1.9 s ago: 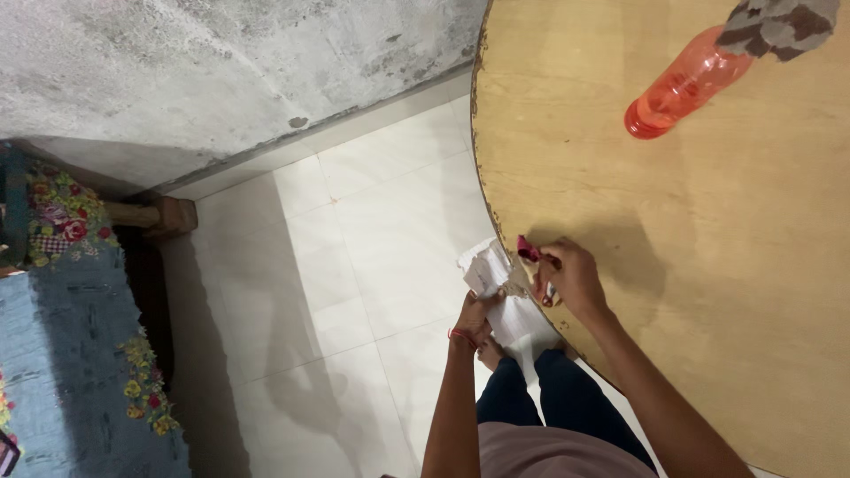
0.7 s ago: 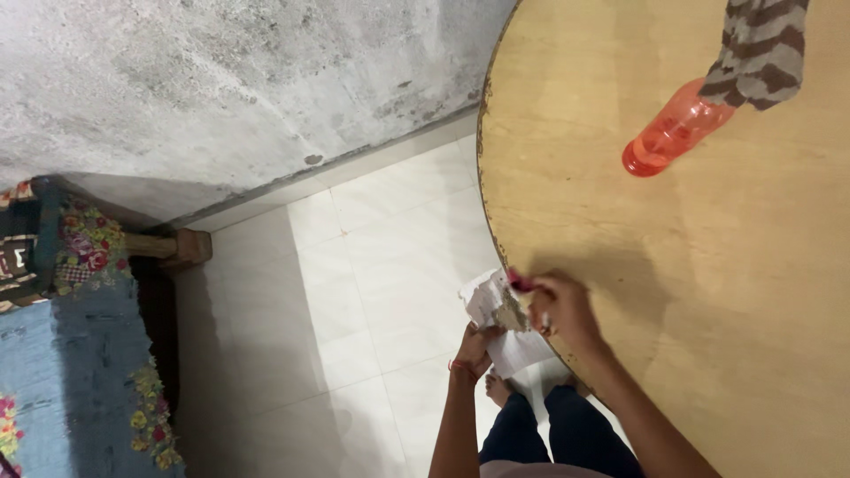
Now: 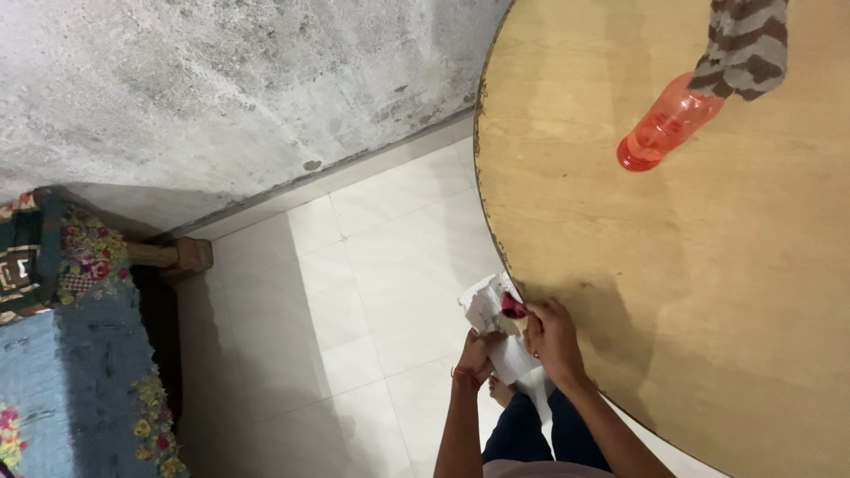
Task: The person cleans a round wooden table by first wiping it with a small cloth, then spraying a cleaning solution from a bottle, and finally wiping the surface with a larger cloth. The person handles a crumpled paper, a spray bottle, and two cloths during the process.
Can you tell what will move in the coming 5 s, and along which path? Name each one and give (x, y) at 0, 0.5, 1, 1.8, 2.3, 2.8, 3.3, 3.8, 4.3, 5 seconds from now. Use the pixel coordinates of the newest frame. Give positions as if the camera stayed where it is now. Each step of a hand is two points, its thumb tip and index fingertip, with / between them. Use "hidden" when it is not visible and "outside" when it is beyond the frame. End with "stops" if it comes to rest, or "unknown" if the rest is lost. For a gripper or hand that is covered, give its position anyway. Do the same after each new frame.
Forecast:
white paper sheet: (499, 328) (513, 328) (503, 324) (497, 332) (503, 331) (492, 328) (478, 318) (482, 311) (467, 287) (461, 269)
small red patterned cloth: (513, 308) (630, 250) (516, 283) (520, 296) (661, 248) (542, 262) (536, 254) (618, 241) (485, 249) (473, 221)
left hand: (502, 335)/(501, 319) (501, 334)/(502, 324) (498, 334)/(497, 318) (497, 342)/(494, 325) (493, 340)/(492, 324) (484, 336)/(482, 319) (472, 327)/(472, 313) (476, 321)/(474, 303) (470, 299)/(468, 282) (462, 278)/(462, 266)
right hand: (531, 308)/(525, 309) (645, 276)/(639, 250) (535, 300)/(527, 283) (537, 318)/(532, 298) (661, 274)/(666, 242) (556, 296)/(553, 265) (547, 283)/(535, 247) (620, 278)/(632, 240) (507, 273)/(496, 239) (497, 241)/(483, 208)

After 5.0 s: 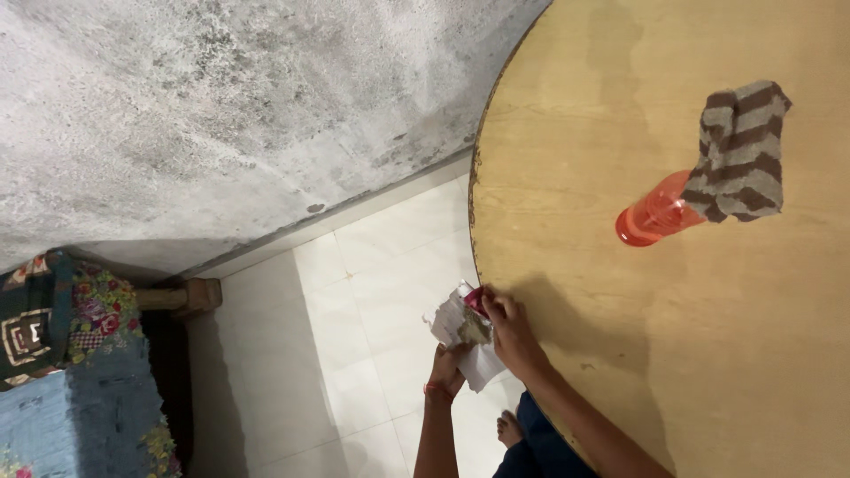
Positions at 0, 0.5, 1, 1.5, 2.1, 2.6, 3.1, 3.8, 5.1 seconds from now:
white paper sheet: (466, 335) (470, 328) (472, 333) (457, 336) (458, 330) (513, 328) (605, 348) (660, 378) (681, 365)
small red patterned cloth: (475, 301) (564, 274) (559, 280) (513, 298) (505, 308) (613, 319) (734, 357) (721, 364) (688, 428)
left hand: (467, 345)/(467, 330) (468, 338)/(469, 324) (465, 341)/(467, 325) (446, 344)/(450, 327) (447, 340)/(450, 323) (500, 338)/(503, 319) (582, 351)/(587, 329) (639, 369)/(651, 354) (682, 348)/(694, 343)
right hand: (501, 321)/(485, 290) (569, 310)/(573, 273) (562, 316)/(568, 280) (521, 332)/(517, 299) (511, 334)/(508, 313) (609, 347)/(612, 332) (735, 387)/(744, 363) (698, 380)/(683, 373) (697, 383)/(692, 361)

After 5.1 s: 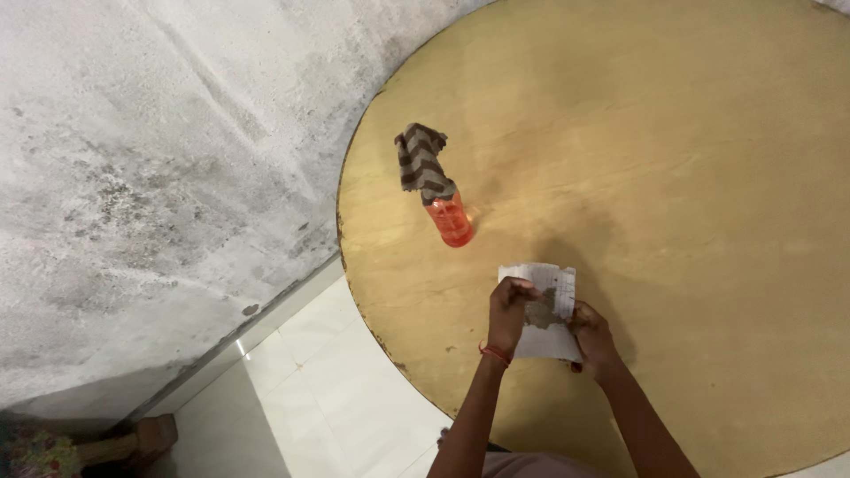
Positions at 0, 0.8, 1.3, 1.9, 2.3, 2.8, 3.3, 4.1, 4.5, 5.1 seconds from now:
left hand: (525, 294)/(529, 287) (503, 300)/(510, 300) (509, 310)/(519, 300) (505, 312)/(515, 302) (523, 315)/(532, 303) (512, 316)/(521, 302) (512, 314)/(522, 300) (504, 302)/(522, 285) (533, 310)/(535, 295) (526, 304)/(529, 296)
right hand: (569, 325)/(561, 308) (570, 320)/(565, 305) (558, 310)/(552, 298) (567, 310)/(560, 307) (565, 312)/(563, 304) (573, 313)/(565, 308) (562, 311)/(549, 309) (581, 311)/(568, 304) (568, 316)/(555, 319) (561, 329)/(555, 288)

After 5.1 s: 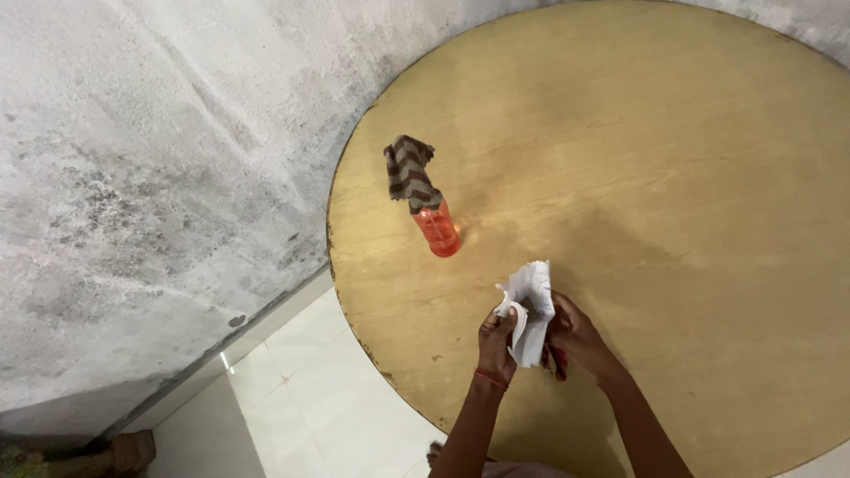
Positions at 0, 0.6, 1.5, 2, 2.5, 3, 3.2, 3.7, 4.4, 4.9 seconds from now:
white paper sheet: (527, 312) (539, 307) (556, 302) (537, 310) (463, 311) (412, 313) (399, 314) (354, 311) (375, 314) (395, 320)
small red patterned cloth: (556, 360) (558, 354) (560, 350) (552, 357) (524, 311) (530, 262) (511, 267) (382, 318) (392, 336) (505, 317)
left hand: (513, 310)/(516, 302) (534, 315)/(536, 312) (555, 319)/(555, 308) (546, 324)/(536, 318) (465, 316)/(461, 309) (410, 318)/(404, 307) (400, 318)/(398, 307) (359, 315)/(356, 305) (378, 318)/(373, 299) (397, 327)/(392, 303)
right hand: (547, 334)/(541, 294) (539, 320)/(545, 292) (560, 311)/(559, 303) (546, 323)/(546, 319) (524, 317)/(521, 322) (532, 284)/(540, 263) (517, 274)/(521, 274) (388, 314)/(386, 315) (400, 347)/(388, 333) (504, 345)/(508, 326)

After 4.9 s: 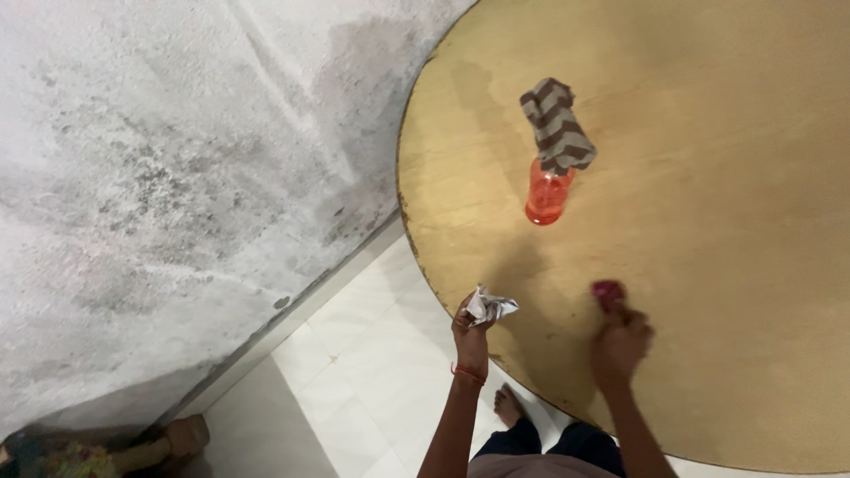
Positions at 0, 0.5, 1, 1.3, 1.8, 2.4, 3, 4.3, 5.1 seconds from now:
white paper sheet: (490, 307) (500, 310) (540, 336) (548, 354) (563, 375) (526, 392) (541, 391) (692, 368) (700, 347)
small red patterned cloth: (607, 295) (528, 324) (568, 355) (597, 353) (688, 361) (660, 368) (597, 365) (761, 353) (785, 345)
left hand: (494, 314)/(484, 289) (504, 319)/(498, 295) (552, 348)/(545, 326) (561, 369)/(553, 346) (580, 397)/(570, 375) (538, 411)/(529, 388) (549, 403)/(548, 389) (745, 390)/(729, 366) (725, 383)/(695, 358)
right hand: (609, 325)/(611, 305) (546, 341)/(535, 330) (593, 373)/(580, 357) (625, 382)/(617, 377) (704, 403)/(700, 373) (674, 408)/(677, 379) (622, 402)/(614, 380) (790, 386)/(790, 359) (814, 376)/(815, 356)

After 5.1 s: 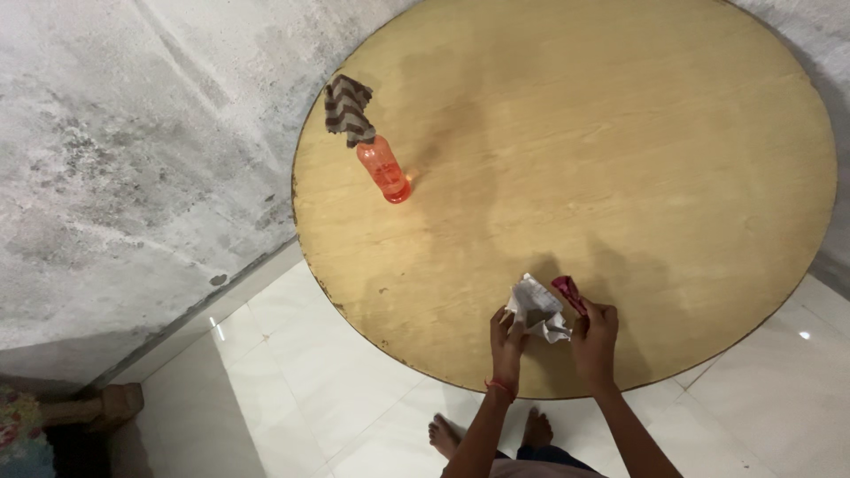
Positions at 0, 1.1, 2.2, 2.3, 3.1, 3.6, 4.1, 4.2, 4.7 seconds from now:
white paper sheet: (537, 308) (553, 341) (598, 334) stops
small red patterned cloth: (570, 293) (543, 284) (397, 281) (391, 275) (396, 238) stops
brown and grey chevron cloth: (349, 109) (349, 109) (349, 109) (349, 109) (349, 109) (351, 87) (313, 105) (308, 125) (343, 197)
orange spray bottle: (382, 169) (382, 169) (382, 169) (382, 169) (382, 169) (371, 138) (389, 153) (380, 147) (389, 164)
left hand: (519, 325)/(507, 307) (527, 348)/(517, 340) (375, 308)/(374, 289) (368, 302)/(368, 284) (348, 189)/(345, 175) (347, 101)/(345, 97) (296, 113)/(306, 115) (302, 129)/(309, 132) (341, 195)/(344, 202)
right hand: (578, 315)/(580, 299) (557, 308)/(557, 289) (410, 298)/(412, 285) (404, 292)/(406, 279) (371, 171)/(392, 148) (363, 128)/(368, 118) (380, 138)/(388, 130) (375, 129)/(382, 123) (374, 183)/(412, 156)

